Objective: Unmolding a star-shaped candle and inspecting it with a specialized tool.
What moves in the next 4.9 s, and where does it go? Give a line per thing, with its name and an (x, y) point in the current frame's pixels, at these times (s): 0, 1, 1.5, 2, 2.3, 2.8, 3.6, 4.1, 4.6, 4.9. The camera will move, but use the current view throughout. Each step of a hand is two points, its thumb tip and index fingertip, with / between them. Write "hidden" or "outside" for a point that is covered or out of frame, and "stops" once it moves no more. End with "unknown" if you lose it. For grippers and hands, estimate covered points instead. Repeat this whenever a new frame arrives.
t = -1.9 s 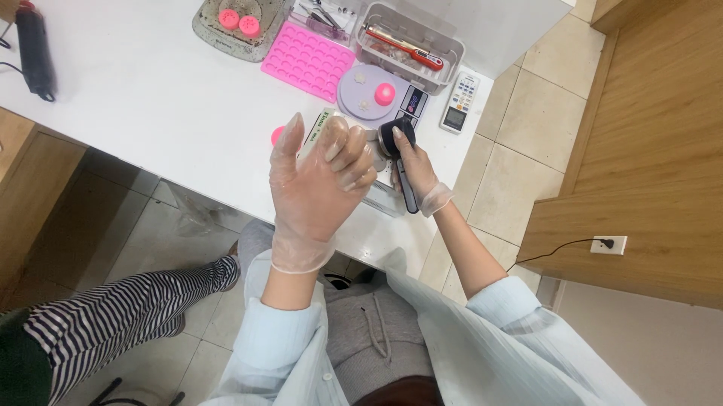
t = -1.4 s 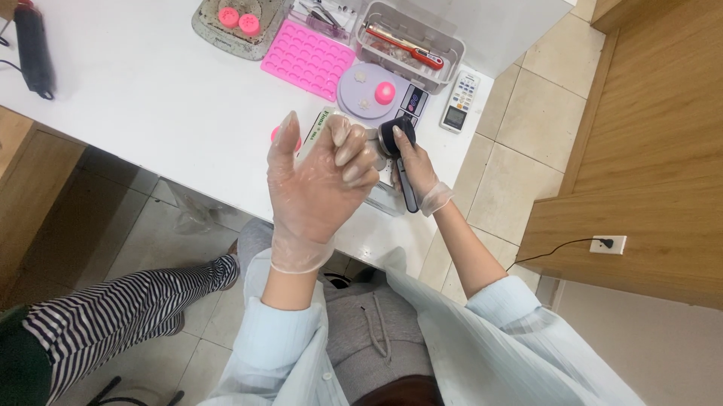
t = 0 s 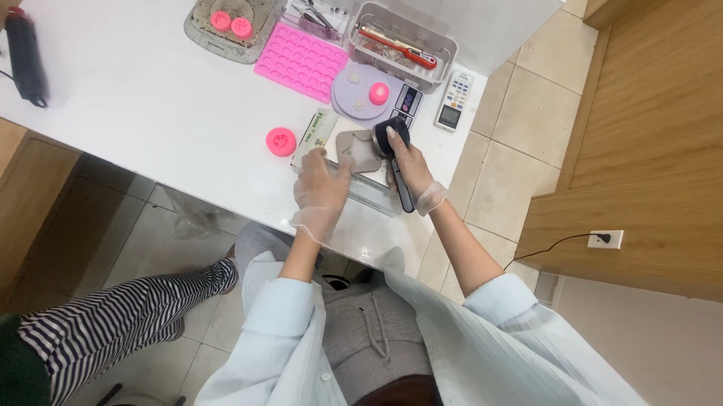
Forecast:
left hand: (348, 158)/(321, 152) (359, 140)/(350, 149) (363, 140)/(353, 130) (373, 144)/(363, 138) (372, 140)/(362, 138) (362, 134)/(355, 132) (348, 127)/(344, 130) (362, 134)/(345, 131) (362, 137)/(350, 135) (364, 140)/(352, 144)

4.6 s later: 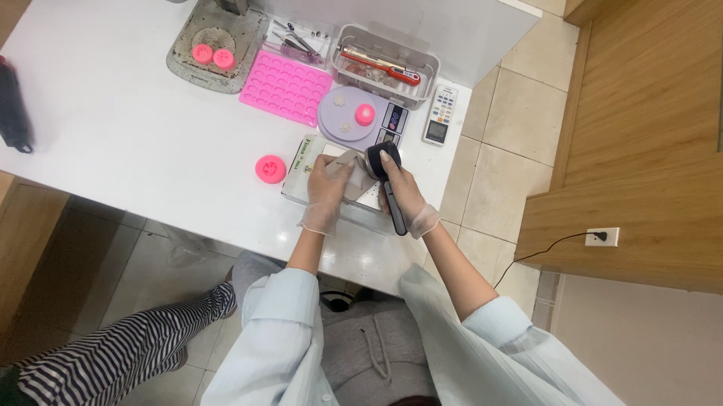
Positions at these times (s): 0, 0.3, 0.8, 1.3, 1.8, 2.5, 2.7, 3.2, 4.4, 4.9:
gray star-shaped silicone mold: (354, 175) (356, 179) (358, 179) (358, 181) (358, 189) (351, 170) (350, 171) (356, 173) stops
left hand: (352, 164)/(340, 163) (355, 166)/(343, 171) (350, 164)/(344, 148) (358, 180)/(356, 152) (355, 175)/(357, 164) (345, 162)/(339, 152) (341, 161)/(336, 152) (360, 175)/(338, 146) (351, 164)/(353, 152) (349, 163)/(353, 156)

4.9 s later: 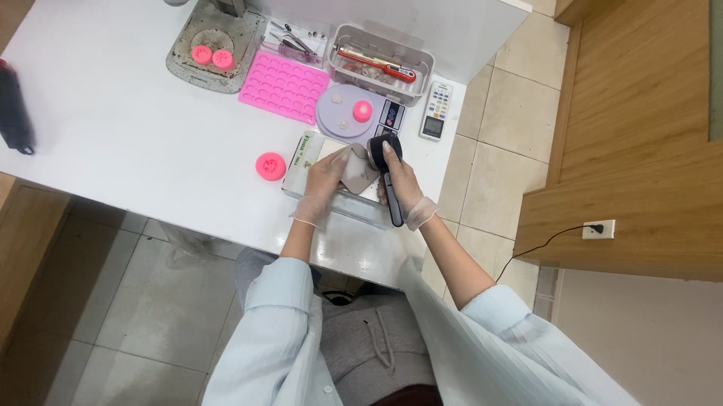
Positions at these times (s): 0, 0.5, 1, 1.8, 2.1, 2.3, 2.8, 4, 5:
black handheld fan: (387, 177) (386, 177) (385, 176) (385, 178) (385, 178) (383, 178) (381, 178) (381, 176) (370, 173)
gray star-shaped silicone mold: (356, 168) (357, 174) (357, 176) (355, 176) (356, 177) (356, 179) (354, 181) (341, 159) (341, 162)
left hand: (346, 156)/(349, 150) (356, 164)/(354, 152) (350, 159)/(346, 152) (345, 160)/(340, 153) (357, 162)/(347, 157) (358, 167)/(346, 164) (359, 170)/(341, 165) (326, 149)/(320, 135) (341, 152)/(332, 133)
right hand: (387, 143)/(376, 171) (385, 143)/(376, 172) (384, 143)/(376, 172) (383, 145)/(373, 173) (382, 146)/(370, 172) (382, 146)/(370, 172) (378, 145)/(370, 173) (378, 144)/(373, 153) (354, 152)/(362, 145)

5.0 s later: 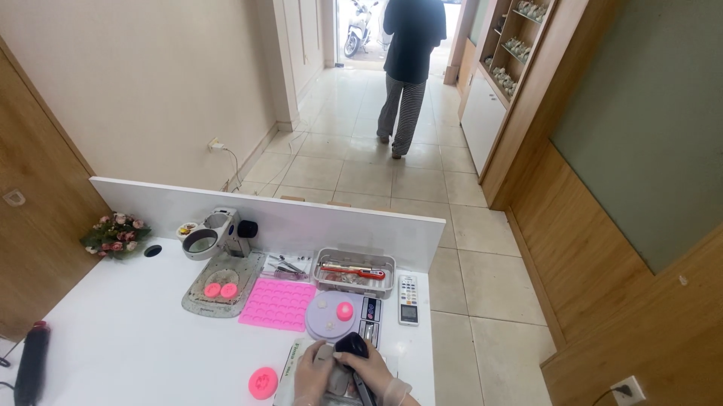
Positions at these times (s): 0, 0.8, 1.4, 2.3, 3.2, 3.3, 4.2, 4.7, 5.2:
black handheld fan: (358, 372) (356, 383) stops
gray star-shaped silicone mold: (332, 367) (332, 381) (333, 381) (332, 386) stops
left hand: (330, 356)/(321, 340) (329, 367)/(325, 357) (327, 369)/(323, 354) (333, 379)/(322, 366) (333, 379)/(325, 368) (332, 379)/(323, 368) (340, 390)/(328, 370) stops
right hand: (339, 353)/(347, 346) (337, 356)/(343, 356) stops

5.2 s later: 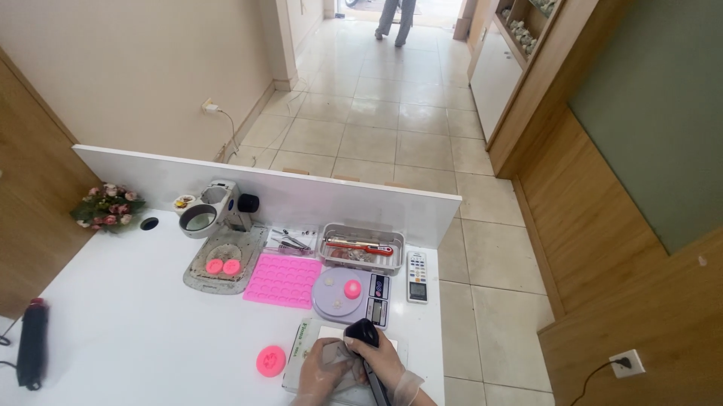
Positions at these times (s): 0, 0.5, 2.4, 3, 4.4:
black handheld fan: (369, 363) (365, 365) (368, 361) (376, 348) (383, 352)
gray star-shaped silicone mold: (340, 361) (337, 361) hidden (348, 342) (356, 345)
right hand: (352, 340)/(357, 335) (347, 345)/(352, 340) (356, 337)/(372, 328) (362, 326)/(368, 325) (365, 326)/(374, 330)

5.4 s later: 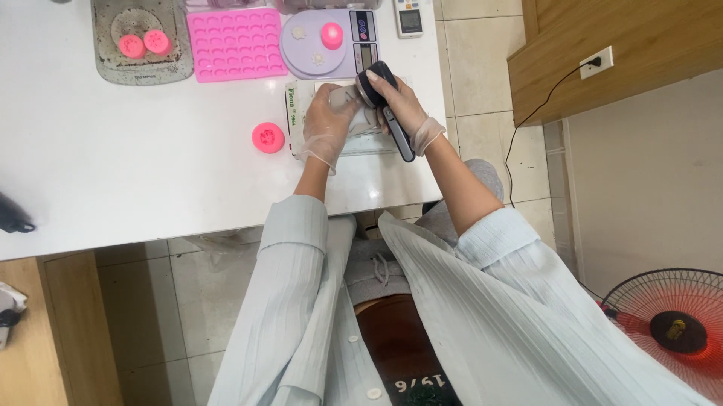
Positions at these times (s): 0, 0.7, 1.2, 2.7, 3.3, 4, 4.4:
black handheld fan: (387, 109) (383, 113) (380, 116) (402, 133) (432, 138) (427, 144) (427, 142)
left hand: (361, 101)/(341, 94) (354, 105)/(336, 94) (350, 104)/(330, 86) (343, 104)/(324, 87) (444, 191)/(435, 184) (433, 209)/(416, 184) (384, 147)/(375, 136)
right hand: (369, 73)/(368, 91) (361, 78)/(365, 95) (359, 84)/(362, 96) (400, 95)/(392, 111) (457, 95)/(421, 114) (419, 150)/(418, 137) (417, 151)/(413, 139)

